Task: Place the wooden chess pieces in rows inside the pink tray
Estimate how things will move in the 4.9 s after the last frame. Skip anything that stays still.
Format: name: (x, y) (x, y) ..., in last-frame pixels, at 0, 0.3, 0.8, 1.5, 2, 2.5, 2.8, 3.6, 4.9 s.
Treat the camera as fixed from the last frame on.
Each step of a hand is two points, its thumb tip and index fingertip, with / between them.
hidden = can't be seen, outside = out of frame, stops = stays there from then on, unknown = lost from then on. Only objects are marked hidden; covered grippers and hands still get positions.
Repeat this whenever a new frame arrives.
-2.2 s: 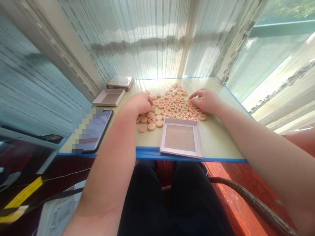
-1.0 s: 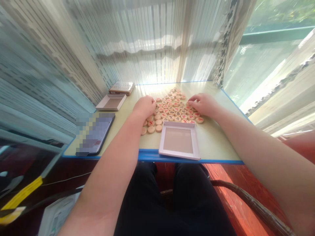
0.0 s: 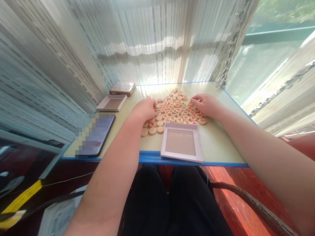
left hand: (152, 116)/(155, 111) (155, 113)/(155, 102) (158, 109)/(156, 104) (154, 105)/(157, 104) (154, 103)/(153, 99) (155, 103)/(156, 104) (159, 102)/(157, 104) (162, 98)/(157, 106) (161, 99)/(155, 104)
right hand: (191, 102)/(190, 103) (191, 101)/(191, 97) (190, 101)/(191, 98) (191, 101)/(190, 102) (191, 102)/(191, 100) (201, 98)/(198, 97) (196, 98)/(195, 99) (184, 97)/(186, 97) (182, 97)/(183, 97)

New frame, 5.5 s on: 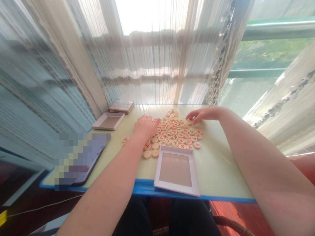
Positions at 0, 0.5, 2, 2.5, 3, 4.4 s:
right hand: (191, 123)/(186, 120) (185, 118)/(184, 115) (179, 116)/(178, 112) (183, 116)/(178, 115) (178, 118)/(178, 116) (173, 115)/(169, 115)

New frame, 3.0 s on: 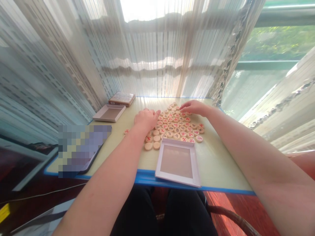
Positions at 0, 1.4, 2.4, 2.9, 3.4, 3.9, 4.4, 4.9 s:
left hand: (159, 110)/(154, 116) (161, 111)/(154, 115) (160, 112)/(153, 115) (160, 112)/(153, 116) (160, 112)/(153, 115) (154, 113)/(153, 108) (145, 116)/(146, 107) (147, 120)/(143, 117)
right hand: (181, 112)/(181, 110) (175, 109)/(172, 109) (178, 108)/(176, 108) (176, 107)/(175, 105) (173, 110)/(173, 108) (176, 108)/(174, 109) (173, 109)/(171, 110) (170, 131)/(166, 129)

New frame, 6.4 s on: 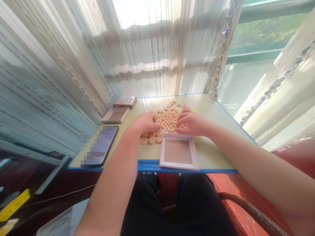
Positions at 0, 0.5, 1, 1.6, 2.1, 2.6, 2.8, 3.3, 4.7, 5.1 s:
left hand: (157, 128)/(154, 127) (157, 130)/(152, 128) (159, 128)/(154, 127) (155, 130)/(157, 128) (154, 131)/(151, 126) (152, 130)/(152, 126) (153, 129)/(152, 126) (167, 120)/(164, 119) (166, 111)/(167, 110) (153, 115)/(148, 112)
right hand: (176, 131)/(178, 130) (176, 132)/(177, 131) (175, 129)/(178, 131) (176, 128)/(178, 130) (176, 127)/(179, 130) (176, 128)/(179, 130) (175, 131)/(178, 132) (174, 125)/(171, 114) (182, 112)/(181, 113) (195, 109)/(194, 109)

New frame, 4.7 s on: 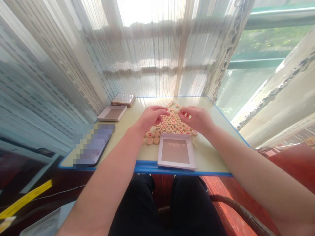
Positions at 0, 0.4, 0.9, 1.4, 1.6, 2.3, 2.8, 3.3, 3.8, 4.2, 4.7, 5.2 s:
round wooden chess piece with red character: hidden hidden hidden hidden hidden hidden hidden (168, 111) (172, 114) (173, 117) (177, 120) (170, 137)
left hand: (165, 111)/(166, 111) (152, 114)/(146, 112) (157, 115)/(155, 111) (167, 118)/(172, 116) (166, 115)/(169, 113) (163, 117)/(167, 117) (162, 116)/(161, 117) (171, 114)/(170, 110) (173, 119)/(175, 113) (174, 119)/(175, 114) (167, 116)/(166, 118) (165, 127)/(163, 129)
right hand: (181, 114)/(180, 115) (194, 111)/(193, 110) (183, 115)/(182, 113) (175, 133)/(172, 129) (175, 132)/(172, 134) (175, 134)/(172, 136) (175, 135)/(172, 137) (175, 119)/(173, 116) (175, 119)/(173, 115) (172, 122)/(171, 119) (176, 123)/(177, 120) (171, 139)/(168, 138)

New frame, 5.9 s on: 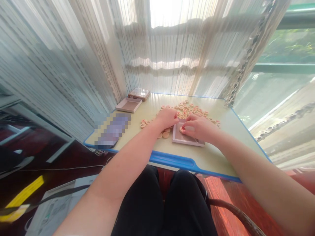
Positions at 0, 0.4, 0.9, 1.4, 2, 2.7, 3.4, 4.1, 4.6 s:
pink tray: (188, 134) (190, 137) (190, 136) (193, 137) stops
right hand: (183, 131)/(183, 131) (184, 128)/(182, 129) (184, 127)/(184, 128) (182, 128)/(183, 128) (183, 128)/(180, 127) (182, 127)/(180, 128) (185, 127)/(184, 128) (189, 127)/(186, 129) (196, 117)/(192, 118)

